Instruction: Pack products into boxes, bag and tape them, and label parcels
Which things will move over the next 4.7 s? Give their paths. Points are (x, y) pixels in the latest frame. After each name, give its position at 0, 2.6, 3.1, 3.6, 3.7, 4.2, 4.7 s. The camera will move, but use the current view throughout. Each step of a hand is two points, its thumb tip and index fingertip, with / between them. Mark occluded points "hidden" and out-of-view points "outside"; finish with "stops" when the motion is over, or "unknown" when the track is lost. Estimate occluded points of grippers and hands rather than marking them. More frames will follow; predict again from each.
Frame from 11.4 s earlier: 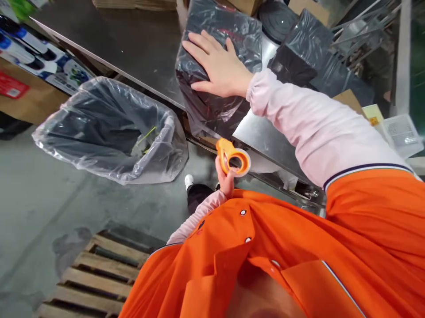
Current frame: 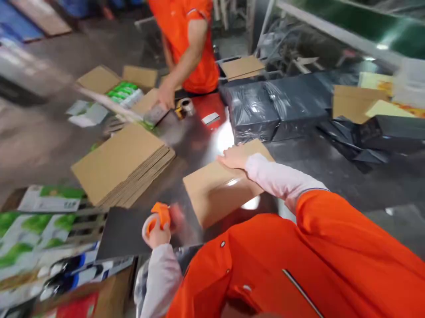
orange tape dispenser: (157, 223) hidden hidden (263, 148) (255, 126) (236, 209) (255, 117)
brown cardboard box: (226, 184) (237, 196) (264, 195) (331, 168) (337, 171) (309, 144) (303, 150)
right hand: (213, 157)/(225, 158) (194, 246)/(202, 234) (239, 181)/(225, 183) (371, 134)/(370, 134) (378, 140)/(377, 136) (348, 110)/(340, 111) (298, 108)/(298, 117)

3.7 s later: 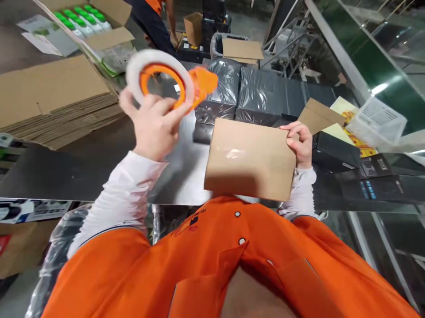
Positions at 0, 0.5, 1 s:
orange tape dispenser: (167, 83) (115, 157) (156, 66)
brown cardboard box: (251, 161) (250, 136) (244, 141)
left hand: (177, 115)/(188, 101) (157, 169)/(128, 157) (176, 109)/(178, 82)
right hand: (284, 140)/(288, 138) (284, 112)/(283, 112) (243, 94)/(247, 106)

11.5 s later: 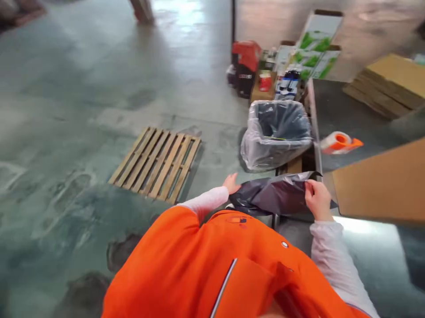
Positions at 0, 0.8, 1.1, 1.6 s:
black plastic mailer bag: (279, 194) (297, 224) (293, 231) (304, 225)
left hand: (248, 182)/(244, 173) (275, 194)/(282, 196) (282, 205)/(283, 210) (273, 209)/(267, 202)
right hand: (306, 185)/(303, 185) (316, 199)/(327, 202) (298, 243)/(298, 234) (338, 206)/(323, 195)

